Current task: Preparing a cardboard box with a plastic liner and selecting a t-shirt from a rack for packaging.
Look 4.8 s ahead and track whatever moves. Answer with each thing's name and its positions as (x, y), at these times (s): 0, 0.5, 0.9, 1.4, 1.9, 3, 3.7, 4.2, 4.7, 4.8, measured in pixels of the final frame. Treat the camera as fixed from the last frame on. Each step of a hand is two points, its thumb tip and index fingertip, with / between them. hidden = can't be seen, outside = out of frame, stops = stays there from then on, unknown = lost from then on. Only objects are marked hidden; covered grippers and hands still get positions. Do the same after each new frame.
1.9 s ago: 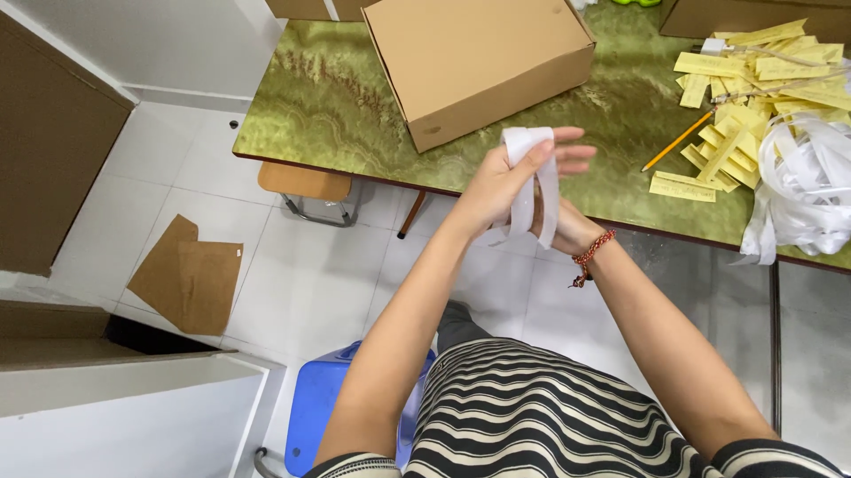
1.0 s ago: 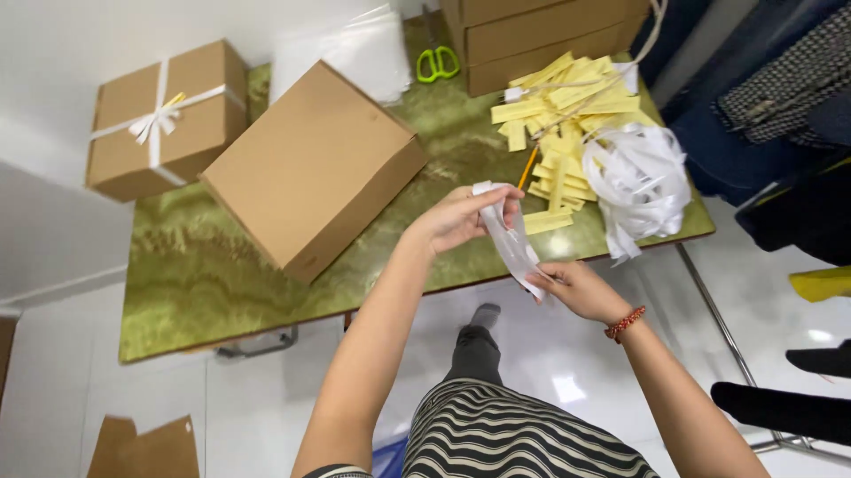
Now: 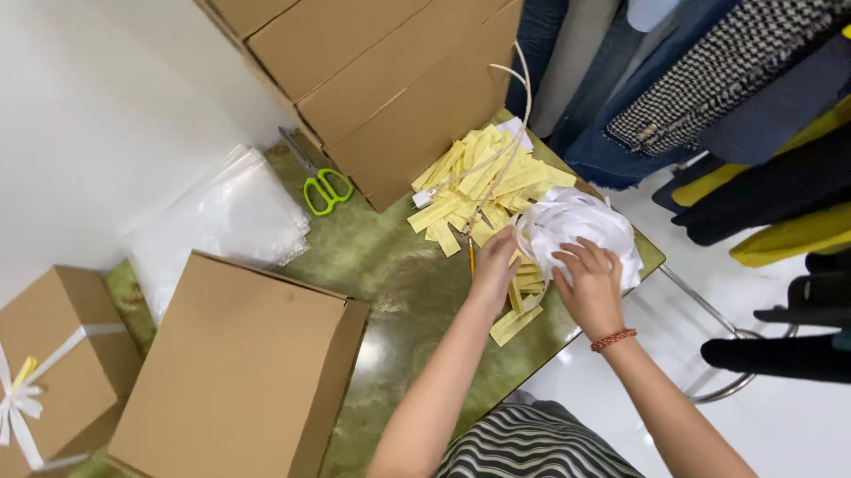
brown cardboard box with hinged lid: (239, 365) (239, 365) (244, 366) (246, 359) (249, 401) (241, 441) (193, 400) (222, 378) (213, 381) (213, 381)
clear plastic bag: hidden hidden hidden hidden hidden (285, 377) (285, 377) (291, 376) (275, 393) (265, 388)
left hand: (515, 238)/(510, 229) (382, 424)/(388, 407) outside outside outside outside outside outside outside outside
right hand: (554, 271)/(552, 258) (422, 344)/(413, 321) (343, 319)/(343, 299) (334, 325)/(336, 315) (344, 381)/(354, 381) (282, 416)/(280, 384) (109, 360)/(82, 342) (118, 332)/(135, 324) (145, 387)/(126, 366) (156, 401)/(149, 382)

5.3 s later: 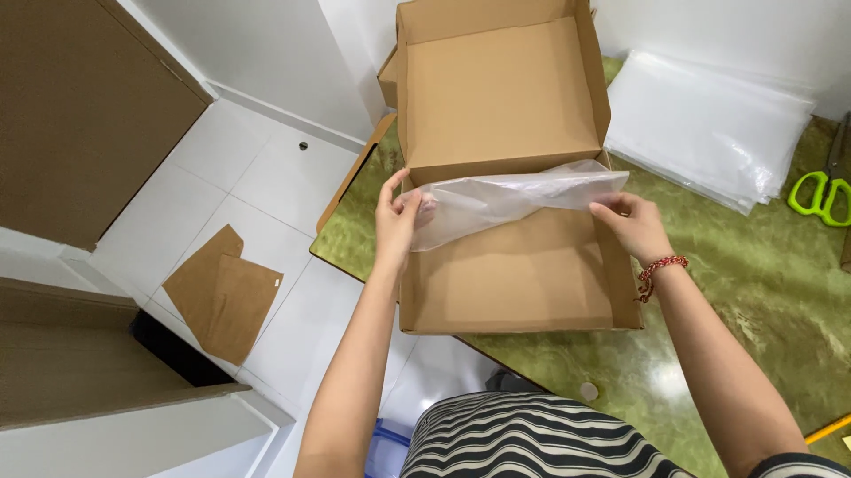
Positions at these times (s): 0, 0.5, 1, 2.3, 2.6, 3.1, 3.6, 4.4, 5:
clear plastic bag: (512, 202) (561, 248) (548, 299) (560, 282) (557, 283) (550, 285) (540, 280) (542, 278) (561, 278)
left hand: (415, 193)/(404, 171) (423, 248)/(424, 224) (447, 346)/(441, 316) (507, 468)/(506, 473) (513, 473)/outside (493, 474)/outside (496, 476)/(477, 473) (626, 457)/(652, 448) (581, 467)/(584, 454)
right hand: (593, 205)/(602, 195) (674, 244)/(675, 233) (677, 378)/(679, 360) outside outside outside (712, 427)/(701, 428) (740, 444)/(722, 442) (766, 423)/(751, 421)

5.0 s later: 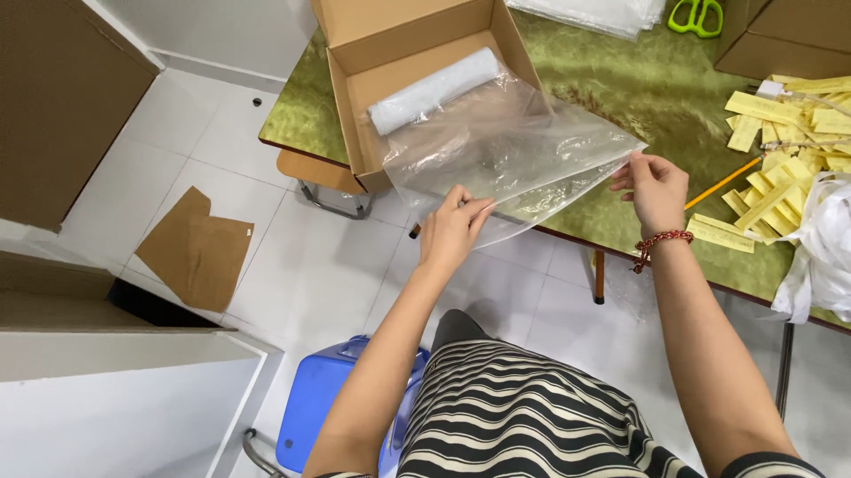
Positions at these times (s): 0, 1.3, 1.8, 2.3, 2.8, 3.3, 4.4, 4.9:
clear plastic bag: (503, 157) (493, 161) (488, 181) (473, 171) (471, 147) (469, 125) (413, 56) (387, 68)
grey t-shirt: (433, 90) (447, 96) (459, 138) (459, 139) (494, 103) (518, 71) (505, 84) (485, 98)
left hand: (491, 209)/(494, 204) (409, 55)/(417, 47) (425, 104)/(421, 104) (417, 98)/(414, 108) (396, 54)/(390, 57) (400, 44)/(409, 56) (317, 14)/(324, 18) (274, 52)/(281, 51)
right hand: (635, 153)/(626, 159) (465, 119)/(490, 120) (438, 124)/(449, 133) (413, 102)/(437, 121) (445, 71)/(461, 81) (463, 38)/(483, 46) (462, 56)/(471, 53) (444, 64)/(460, 56)

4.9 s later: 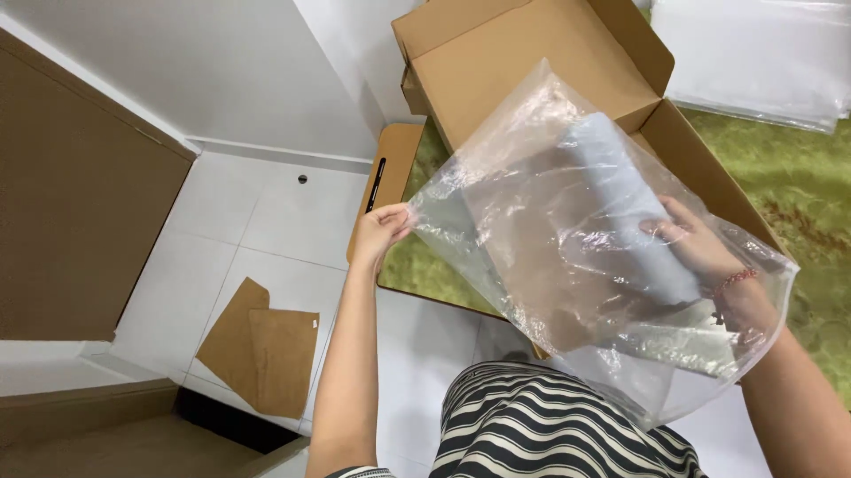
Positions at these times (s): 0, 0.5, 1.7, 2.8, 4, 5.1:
clear plastic bag: (598, 252) (634, 263) (573, 208) outside stops
grey t-shirt: (633, 210) (617, 236) outside outside outside outside
left hand: (408, 208)/(408, 200) (497, 72)/(489, 73) (528, 93)/(510, 56) outside outside outside
right hand: (646, 221)/(646, 197) (641, 240)/(638, 213) outside outside outside outside

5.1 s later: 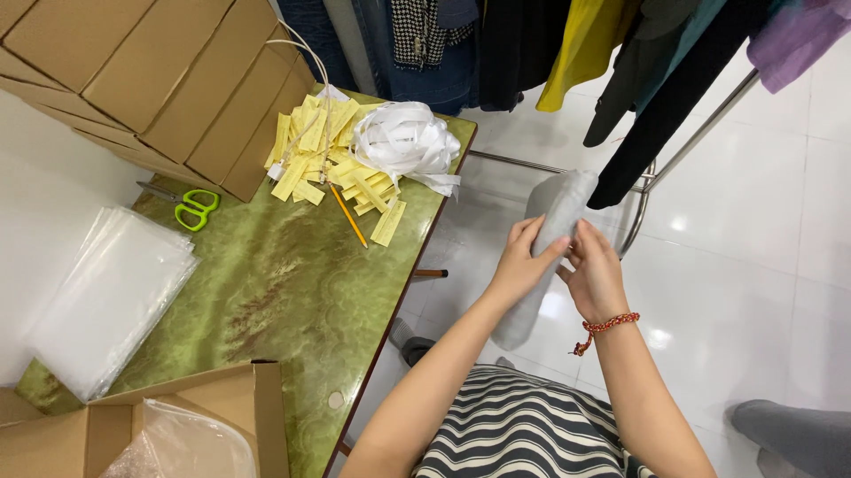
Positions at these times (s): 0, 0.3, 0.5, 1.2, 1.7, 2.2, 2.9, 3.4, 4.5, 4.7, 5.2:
grey t-shirt: (543, 259) (530, 269) (537, 280) (535, 246) (541, 259) (541, 239) (562, 234) (607, 161) outside outside outside
left hand: (569, 241)/(549, 215) (544, 212)/(542, 207) (542, 202)/(549, 210) (543, 218)/(522, 199) (554, 211)/(541, 208) (538, 195)/(550, 203) (575, 184)/(569, 183) (648, 118)/(647, 133) outside outside outside
right hand: (574, 222)/(570, 224) (556, 226)/(547, 236) (553, 231)/(548, 240) (561, 226)/(565, 210) (545, 229)/(549, 203) (540, 232)/(566, 197) (580, 213)/(589, 181) (660, 121)/(626, 103) outside outside outside

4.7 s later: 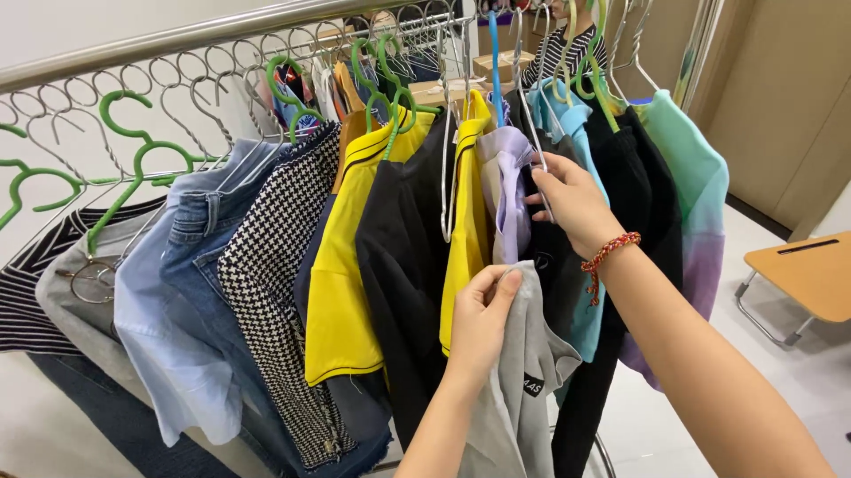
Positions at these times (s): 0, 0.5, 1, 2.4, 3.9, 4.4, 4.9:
grey t-shirt: (525, 382) (541, 391) outside outside outside outside outside
white wire hanger: (536, 126) (555, 136) (688, 302) outside outside outside outside
left hand: (518, 271)/(527, 273) (534, 290)/(543, 297) (631, 364)/(638, 371) outside outside outside outside
right hand: (534, 170)/(532, 157) (582, 216)/(567, 208) (739, 463)/(709, 448) outside outside outside outside

